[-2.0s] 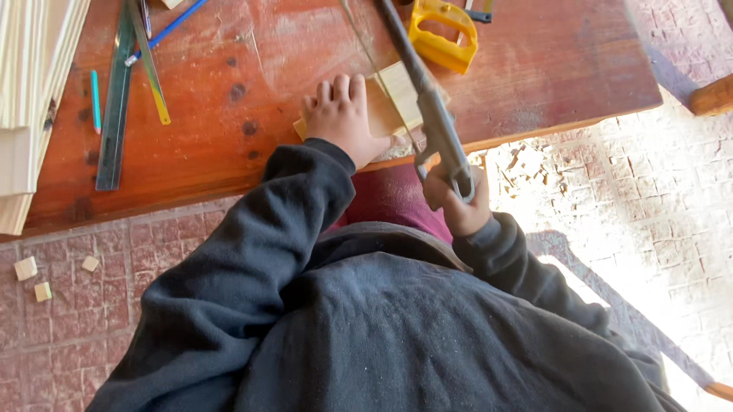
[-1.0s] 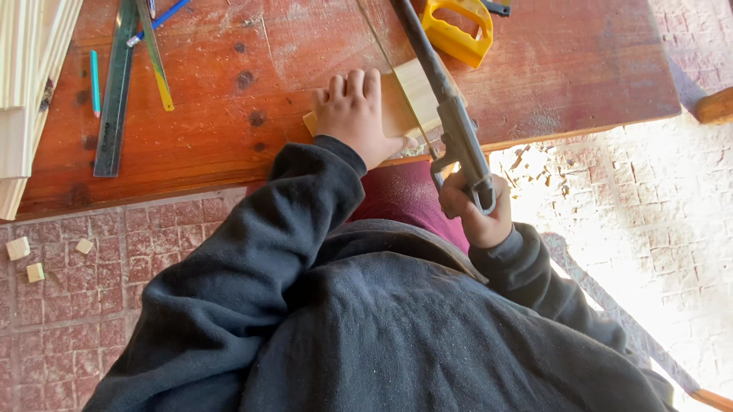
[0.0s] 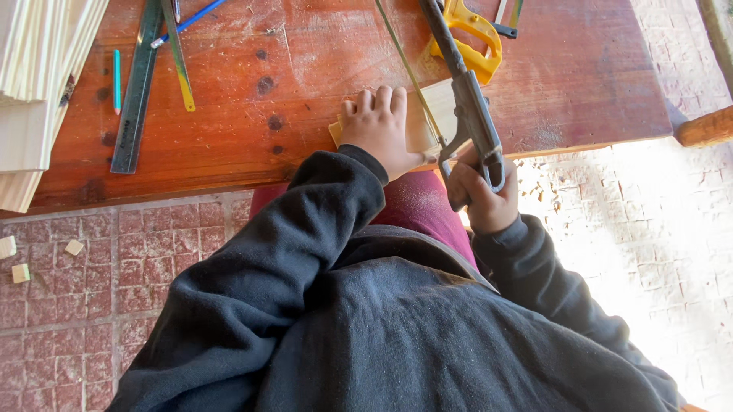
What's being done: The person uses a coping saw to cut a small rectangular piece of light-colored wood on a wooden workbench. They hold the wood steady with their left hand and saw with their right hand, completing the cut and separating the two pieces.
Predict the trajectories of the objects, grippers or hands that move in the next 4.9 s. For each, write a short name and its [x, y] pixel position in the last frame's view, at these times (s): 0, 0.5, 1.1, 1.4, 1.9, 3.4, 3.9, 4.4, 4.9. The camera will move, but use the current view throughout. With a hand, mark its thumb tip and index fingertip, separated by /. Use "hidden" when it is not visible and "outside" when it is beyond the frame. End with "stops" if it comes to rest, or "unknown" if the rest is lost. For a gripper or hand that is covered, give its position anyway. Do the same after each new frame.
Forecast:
gray metal hacksaw: [463, 80] [455, 73] [458, 39] [444, 26] [458, 2] [500, 30] [486, 52] [480, 61] [436, 34]
small light wood piece with saw cut: [410, 124] [409, 126] [392, 107] [381, 98] [381, 95] [380, 110] [375, 135] [366, 109] [334, 102]
left hand: [427, 159]/[399, 94] [421, 168]/[398, 94] [400, 150]/[385, 69] [388, 144]/[372, 60] [387, 141]/[371, 54] [381, 117]/[373, 107] [381, 173]/[373, 92] [378, 157]/[363, 69] [334, 145]/[329, 57]
right hand: [458, 169]/[456, 190] [449, 170]/[449, 189] [449, 148]/[445, 160] [438, 137]/[436, 151] [474, 115]/[454, 131] [492, 174]/[478, 177] [485, 191]/[473, 190] [482, 196]/[472, 198] [447, 132]/[474, 124]

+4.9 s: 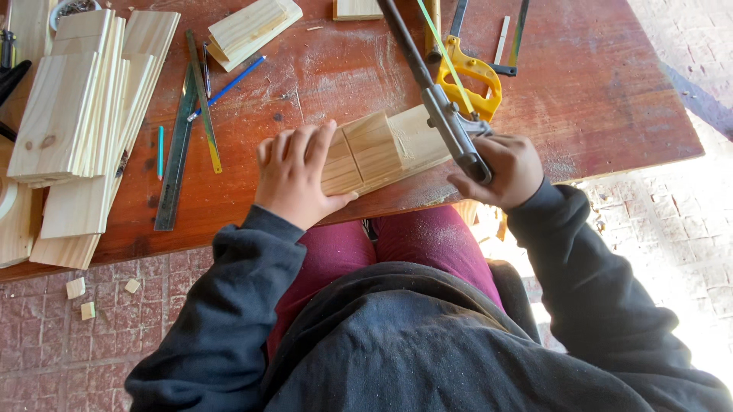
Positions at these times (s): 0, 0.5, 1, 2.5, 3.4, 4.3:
gray metal hacksaw: [431, 92] [409, 135] [413, 142] stops
small light wood piece with saw cut: [341, 158] [327, 174] [355, 192] [370, 223] [379, 234] [364, 218]
left hand: [345, 195]/[333, 122] [335, 202]/[320, 138] [356, 224]/[352, 159] [373, 235]/[351, 223] [380, 246]/[367, 241] [350, 231]/[347, 221]
right hand: [448, 181]/[476, 169] [458, 183]/[475, 162] [448, 203]/[454, 190] [398, 228]/[400, 208] [387, 245]/[403, 223] [465, 219]/[468, 201]

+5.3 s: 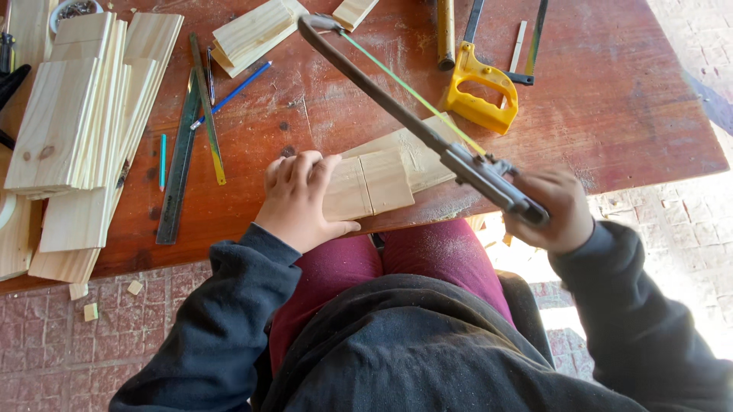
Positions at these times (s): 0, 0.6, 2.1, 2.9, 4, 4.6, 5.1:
gray metal hacksaw: [435, 140] [441, 150] [428, 141] [438, 145] [430, 135] [429, 136] [454, 145]
small light wood piece with saw cut: [353, 188] [376, 169] [381, 158] [377, 158] [379, 156] stops
left hand: [350, 225]/[337, 159] [392, 201]/[363, 144] [398, 195]/[361, 141] [401, 189]/[359, 138] [403, 189]/[361, 138] [409, 185]/[362, 139] [407, 183]/[362, 135]
right hand: [502, 213]/[510, 206] [482, 260]/[479, 258] [451, 219]/[453, 248] [461, 223]/[466, 253] [451, 204]/[459, 240] [453, 204]/[462, 237] [472, 216]/[484, 251]

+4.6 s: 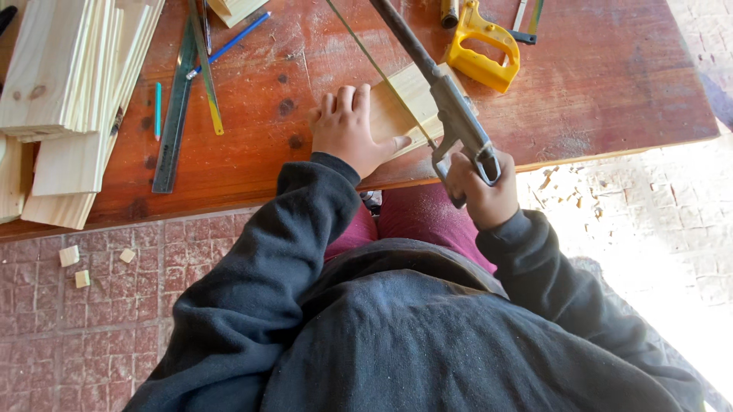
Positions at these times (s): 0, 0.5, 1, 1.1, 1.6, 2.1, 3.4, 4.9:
gray metal hacksaw: [435, 80] [460, 90] [471, 125] [456, 93] [466, 110] [475, 116] [463, 102] [490, 119]
small light wood piece with saw cut: [380, 110] [385, 108] [389, 115] [388, 113] [394, 118] [397, 116] [403, 124] [410, 122]
left hand: [410, 142]/[364, 93] [408, 141]/[364, 89] [410, 145]/[373, 91] [410, 143]/[371, 92] [409, 153]/[378, 95] [412, 155]/[381, 94] [419, 160]/[389, 99] [423, 160]/[392, 99]
right hand: [454, 153]/[462, 187] [472, 167]/[483, 201] [490, 210]/[505, 238] [467, 169]/[474, 200] [481, 199]/[481, 229] [495, 215]/[495, 246] [473, 200]/[468, 223] [514, 225]/[514, 254]

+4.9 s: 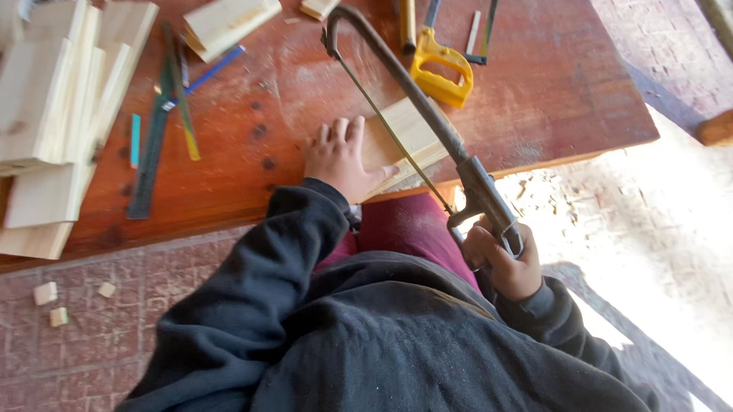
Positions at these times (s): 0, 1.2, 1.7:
gray metal hacksaw: [444, 133] [416, 112] [414, 115]
right hand: [474, 230]/[477, 258] [425, 210]/[426, 230] [418, 210]/[418, 224]

